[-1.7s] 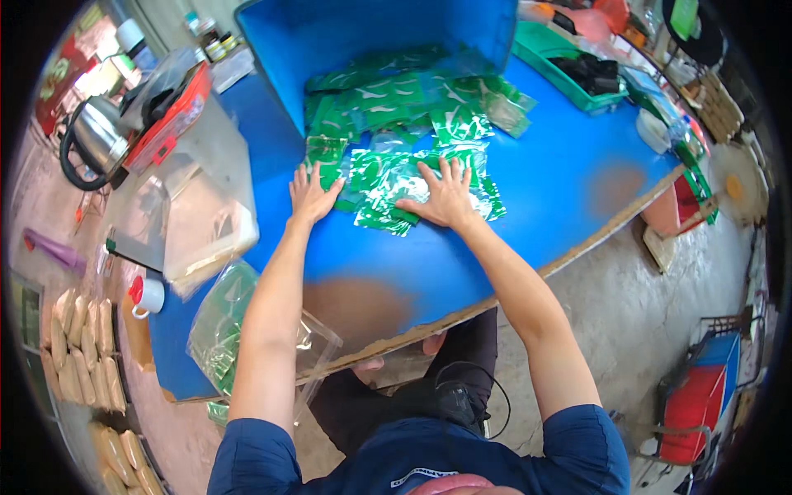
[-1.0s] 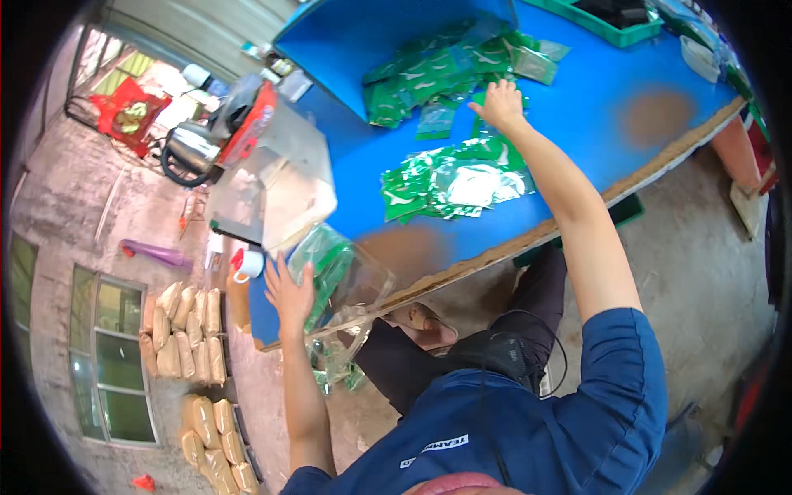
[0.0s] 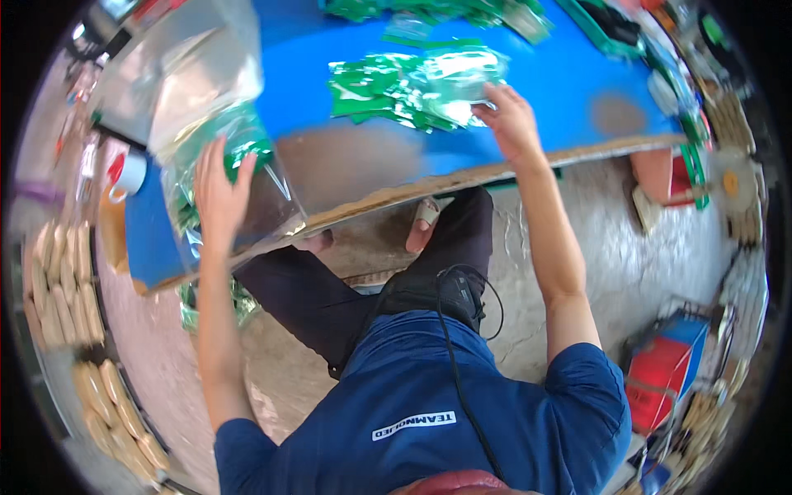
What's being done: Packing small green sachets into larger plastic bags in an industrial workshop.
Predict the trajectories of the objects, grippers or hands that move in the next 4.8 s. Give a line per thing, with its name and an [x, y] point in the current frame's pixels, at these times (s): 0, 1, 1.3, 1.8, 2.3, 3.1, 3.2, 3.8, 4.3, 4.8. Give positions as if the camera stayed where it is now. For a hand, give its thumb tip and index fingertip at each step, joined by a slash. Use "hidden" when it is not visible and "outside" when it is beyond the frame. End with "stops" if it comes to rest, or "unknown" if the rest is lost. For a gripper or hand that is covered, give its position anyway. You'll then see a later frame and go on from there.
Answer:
stack of green sachets: hidden [348, 208] [353, 207] [342, 223] [352, 209] [363, 203] [355, 200] [347, 212] [357, 210] [365, 218]
left hand: [256, 161]/[234, 144] [358, 229]/[349, 215] [363, 228]/[357, 216] [352, 244]/[350, 231] [367, 228]/[364, 217] [366, 232]/[367, 213] [363, 232]/[362, 212] [349, 236]/[349, 221] [360, 239]/[355, 219] [367, 233]/[365, 214]
right hand: [482, 89]/[481, 83] [416, 150]/[417, 115] [404, 189]/[390, 165] [390, 182]/[401, 135] [396, 146]/[395, 128] [395, 170]/[404, 157] [414, 142]/[436, 109] [399, 119]/[415, 102] [441, 137]/[454, 122] [386, 169]/[391, 151]

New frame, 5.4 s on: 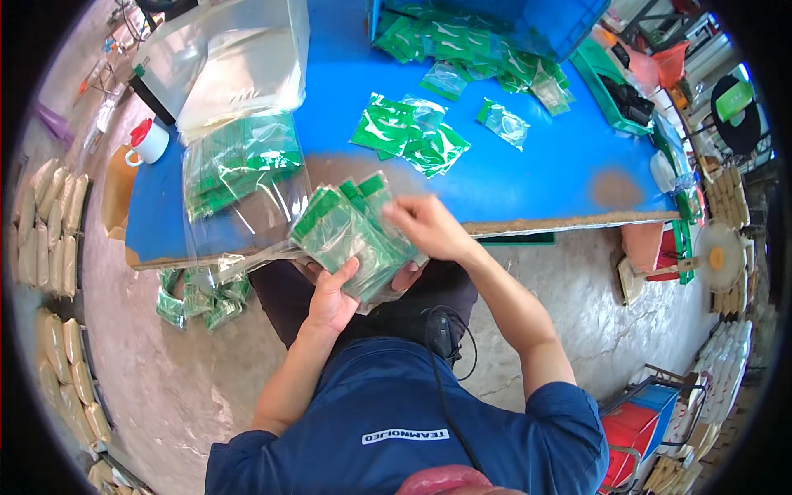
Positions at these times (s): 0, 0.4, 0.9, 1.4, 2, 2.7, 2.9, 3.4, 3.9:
stack of green sachets: [353, 238] [329, 266] [337, 265] [385, 303] [326, 269] [345, 244] [347, 240] [335, 244] [342, 248]
left hand: [354, 263]/[354, 240] [331, 296]/[334, 268] [329, 294]/[336, 267] [349, 313]/[364, 294] [321, 301]/[327, 267] [334, 278]/[346, 253] [341, 272]/[347, 245] [329, 280]/[336, 254] [342, 273]/[348, 255]
right hand: [392, 197]/[395, 202] [368, 239]/[367, 198] [373, 223]/[368, 196] [399, 280]/[403, 268] [426, 241]/[424, 210] [416, 223]/[406, 218] [399, 229]/[386, 233] [410, 138]/[422, 120] [433, 174]/[429, 163]

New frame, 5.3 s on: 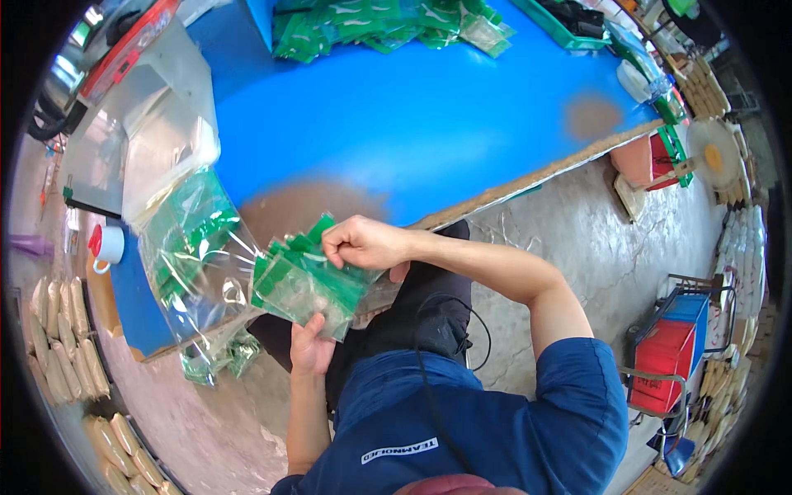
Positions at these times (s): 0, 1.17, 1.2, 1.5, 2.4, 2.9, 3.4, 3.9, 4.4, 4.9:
stack of green sachets: [309, 282] [325, 291] [326, 291] [325, 291] [323, 290] [323, 287] [324, 284] [317, 288] [321, 298] [315, 291]
heap of green sachets: [384, 25] [377, 19] [380, 17] [381, 18] [378, 25] [373, 12] outside [381, 82] [369, 92] [363, 116]
right hand: [347, 248]/[341, 257] [341, 43]/[322, 27] [343, 41]/[322, 27] [361, 40]/[342, 22] [367, 36]/[346, 24] [368, 12]/outside outside [429, 95]/[449, 112] [301, 151]/[307, 110] [400, 207]/[414, 153]

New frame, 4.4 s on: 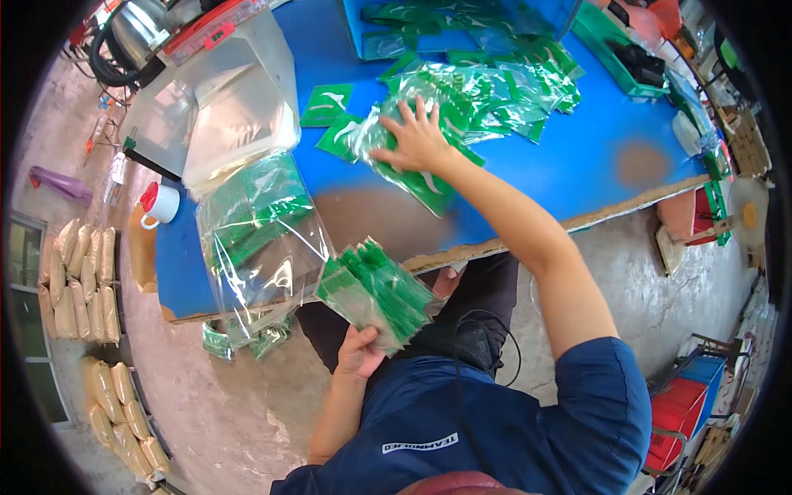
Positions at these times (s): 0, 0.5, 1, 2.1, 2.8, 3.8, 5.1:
stack of green sachets: [374, 295] [370, 286] [382, 282] [376, 288] [361, 276] [349, 291] [352, 290]
heap of green sachets: [452, 109] [461, 135] stops
left hand: [370, 331]/[374, 299] [369, 319]/[371, 292] [378, 312]/[397, 280] [345, 300]/[373, 278] [368, 312]/[366, 285] [356, 328]/[355, 298] [346, 335]/[355, 302]
right hand: [378, 152]/[389, 113] [468, 223]/[488, 175] [440, 250]/[436, 259] [393, 204]/[390, 200] [410, 240]/[402, 229] [394, 265]/[394, 250] [392, 244]/[399, 220]

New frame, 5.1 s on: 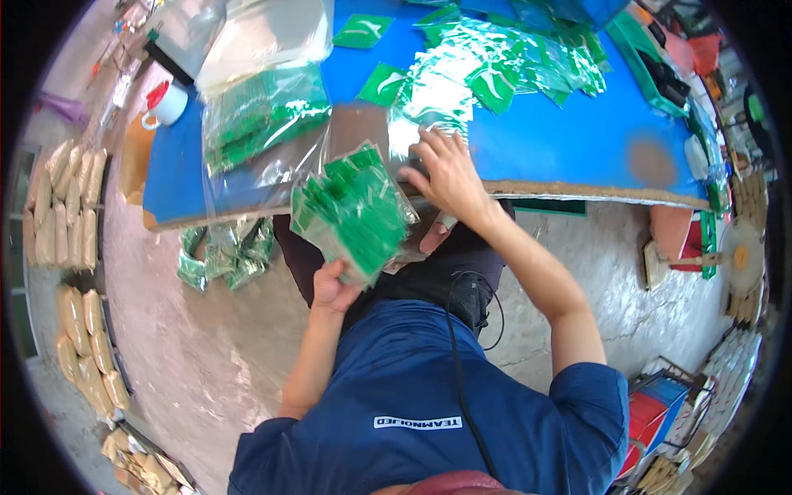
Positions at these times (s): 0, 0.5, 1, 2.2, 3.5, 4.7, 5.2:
stack of green sachets: [351, 214] [345, 213] [340, 222] [373, 199] [397, 121] [391, 122] [362, 153]
left hand: [338, 260]/[351, 229] [331, 262]/[343, 231] [319, 271]/[339, 237] [351, 246]/[367, 219] [408, 151]/[373, 77] [404, 169]/[396, 123] [337, 171]/[375, 135]
right hand: [404, 169]/[414, 148] [360, 117]/[377, 90] [487, 113]/[472, 106] [442, 104]/[449, 99] [404, 174]/[427, 88] [401, 173]/[421, 112] [420, 153]/[344, 206]

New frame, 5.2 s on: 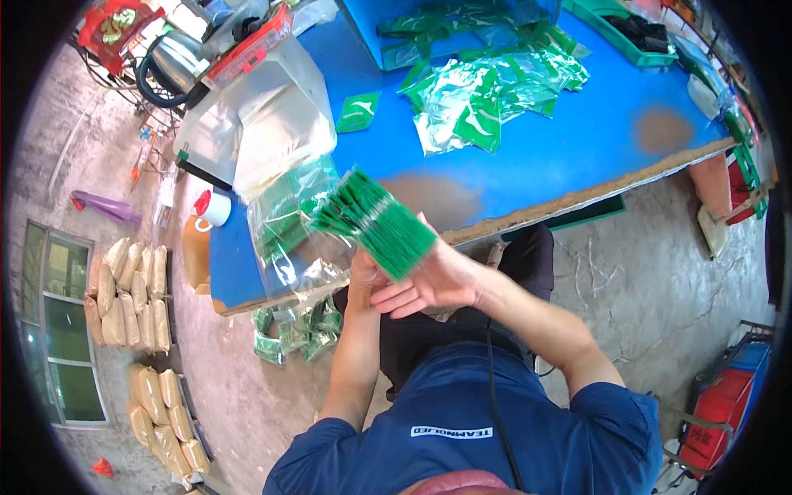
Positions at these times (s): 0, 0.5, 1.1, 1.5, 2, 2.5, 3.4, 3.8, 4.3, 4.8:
large clear plastic bag of green sachets: [297, 225] [297, 225] [304, 230] [302, 220] [300, 225] [329, 232] [361, 227] [375, 224] [378, 218] [379, 219]
stack of green sachets: [377, 225] [403, 270] [420, 193] [403, 196] [349, 286] [358, 221] [349, 193] stops
left hand: [359, 245]/[387, 205] [378, 270]/[365, 227] [288, 275]/[274, 253] [289, 245]/[284, 241] [284, 259]/[279, 256] [330, 228]/[326, 228] [275, 210]/[299, 196] [281, 214]/[302, 198] [294, 210]/[307, 193] [325, 251]/[311, 208]
right hand: [423, 213]/[376, 272] [420, 287]/[424, 218] [430, 215]/[452, 162] [410, 217]/[428, 160] [353, 291]/[359, 260] [345, 222]/[363, 202] [340, 188]/[369, 180] [345, 187]/[386, 165] [369, 231]/[394, 182] [380, 217]/[398, 184]

